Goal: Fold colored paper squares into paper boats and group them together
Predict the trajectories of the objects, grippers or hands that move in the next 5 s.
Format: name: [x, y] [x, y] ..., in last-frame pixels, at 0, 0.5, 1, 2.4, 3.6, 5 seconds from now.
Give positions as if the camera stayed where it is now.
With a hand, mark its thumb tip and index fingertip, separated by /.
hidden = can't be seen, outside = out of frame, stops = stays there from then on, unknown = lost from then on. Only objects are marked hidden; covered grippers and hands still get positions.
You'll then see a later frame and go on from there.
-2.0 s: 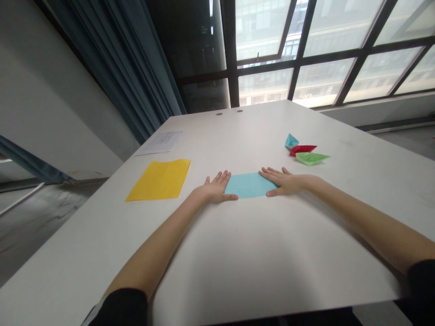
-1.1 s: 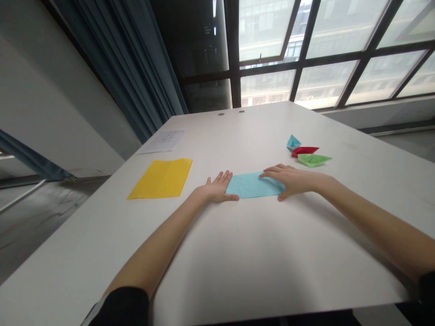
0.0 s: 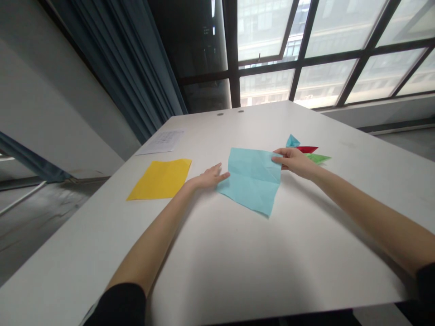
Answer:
light blue paper square: [251, 178] [251, 183] [251, 179] [261, 181] [252, 173] [252, 173]
left hand: [229, 175]/[222, 164] [228, 190]/[224, 170] [222, 179]/[224, 171] [233, 170]/[235, 163] [242, 183]/[240, 172] [242, 184]/[240, 175]
right hand: [271, 159]/[270, 160] [275, 175]/[277, 173] [277, 176]/[287, 173] [272, 154]/[270, 152] [264, 188]/[256, 190] [265, 190]/[258, 193]

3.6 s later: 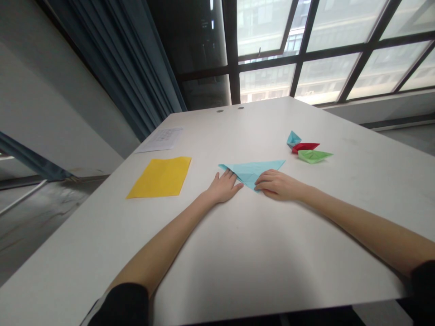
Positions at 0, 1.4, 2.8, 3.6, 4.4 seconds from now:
left hand: [243, 185]/[240, 172] [242, 186]/[240, 176] [237, 178]/[231, 166] [236, 179]/[230, 167] [225, 167]/[217, 161]
right hand: [264, 190]/[256, 192] [265, 192]/[259, 195] [247, 188]/[242, 168] [269, 182]/[261, 163] [268, 154]/[269, 156]

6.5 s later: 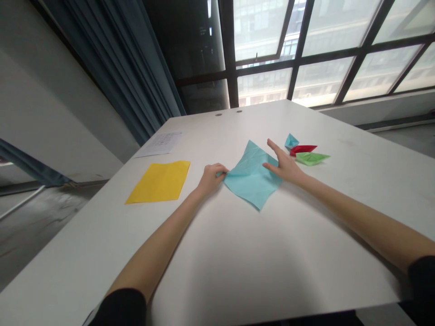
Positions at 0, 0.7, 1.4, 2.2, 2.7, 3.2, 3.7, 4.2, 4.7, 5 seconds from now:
left hand: [224, 174]/[229, 175] [241, 188]/[242, 186] [240, 187]/[242, 180] [241, 187]/[243, 179] [241, 188]/[244, 179] [235, 173]/[233, 170] [242, 182]/[233, 170] [245, 184]/[235, 171] [240, 185]/[221, 169] [240, 185]/[222, 169]
right hand: [263, 164]/[267, 141] [263, 169]/[260, 169] [261, 190]/[253, 189] [258, 192]/[255, 192] [258, 192]/[255, 192] [259, 193]/[255, 193] [258, 195]/[253, 194] [252, 187]/[245, 173] unknown

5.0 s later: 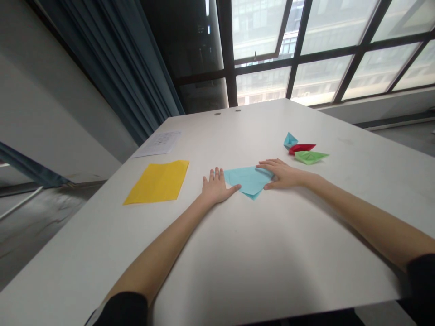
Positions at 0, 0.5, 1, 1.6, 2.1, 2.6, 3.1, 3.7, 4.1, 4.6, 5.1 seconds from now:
light blue paper square: [249, 180] [249, 180] [253, 172] [249, 166] [246, 171] [246, 177] [250, 174] [246, 177] [252, 187] [249, 181] [249, 183]
left hand: [240, 185]/[221, 169] [239, 186]/[222, 169] [226, 163]/[214, 158] [227, 168]/[228, 163] [227, 168]/[225, 160] [236, 168]/[233, 164] [238, 167]/[236, 168] [237, 174]/[236, 164] [239, 186]/[244, 182] [243, 188]/[243, 183] [245, 189]/[248, 182]
right hand: [265, 189]/[256, 167] [265, 182]/[260, 181] [271, 152]/[272, 156] [272, 152]/[272, 155] [264, 164]/[261, 158] [257, 166]/[257, 163] [259, 166]/[259, 160] [256, 172]/[254, 165] [258, 176]/[254, 171] [256, 177]/[251, 176] [256, 184]/[249, 181]

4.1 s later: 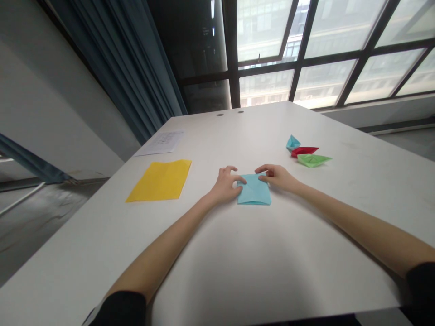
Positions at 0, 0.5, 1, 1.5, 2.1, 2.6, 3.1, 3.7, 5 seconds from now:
light blue paper square: [254, 189] [251, 183] [251, 185] [250, 184] [251, 182] stops
left hand: [241, 187]/[246, 184] [245, 189]/[245, 184] [247, 191]/[249, 184] [251, 190]/[243, 175] [244, 186]/[239, 174] [240, 185]/[244, 178] [252, 191]/[247, 186] [241, 183]/[237, 180] [245, 189]/[249, 188]
right hand: [260, 178]/[256, 174] [258, 180]/[253, 178] [258, 186]/[251, 183] [258, 184]/[252, 176] [261, 180]/[259, 172] [268, 181]/[261, 181] [259, 188]/[255, 184] [259, 188]/[257, 182] [260, 188]/[255, 189]

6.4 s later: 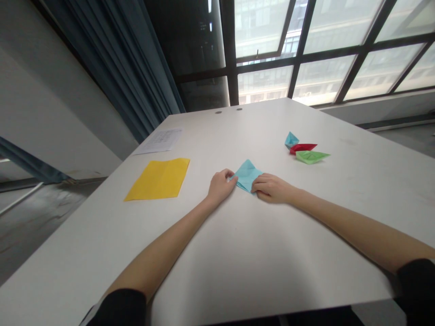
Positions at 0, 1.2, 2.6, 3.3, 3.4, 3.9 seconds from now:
left hand: [236, 178]/[235, 178] [228, 174]/[229, 169] [237, 183]/[236, 177] [235, 184]/[241, 184] [240, 184]/[241, 184] [245, 184]/[239, 183]
right hand: [259, 192]/[252, 195] [262, 174]/[257, 172] [260, 178]/[259, 171] [263, 180]/[255, 181] [258, 183]/[253, 181] [254, 189]/[251, 179]

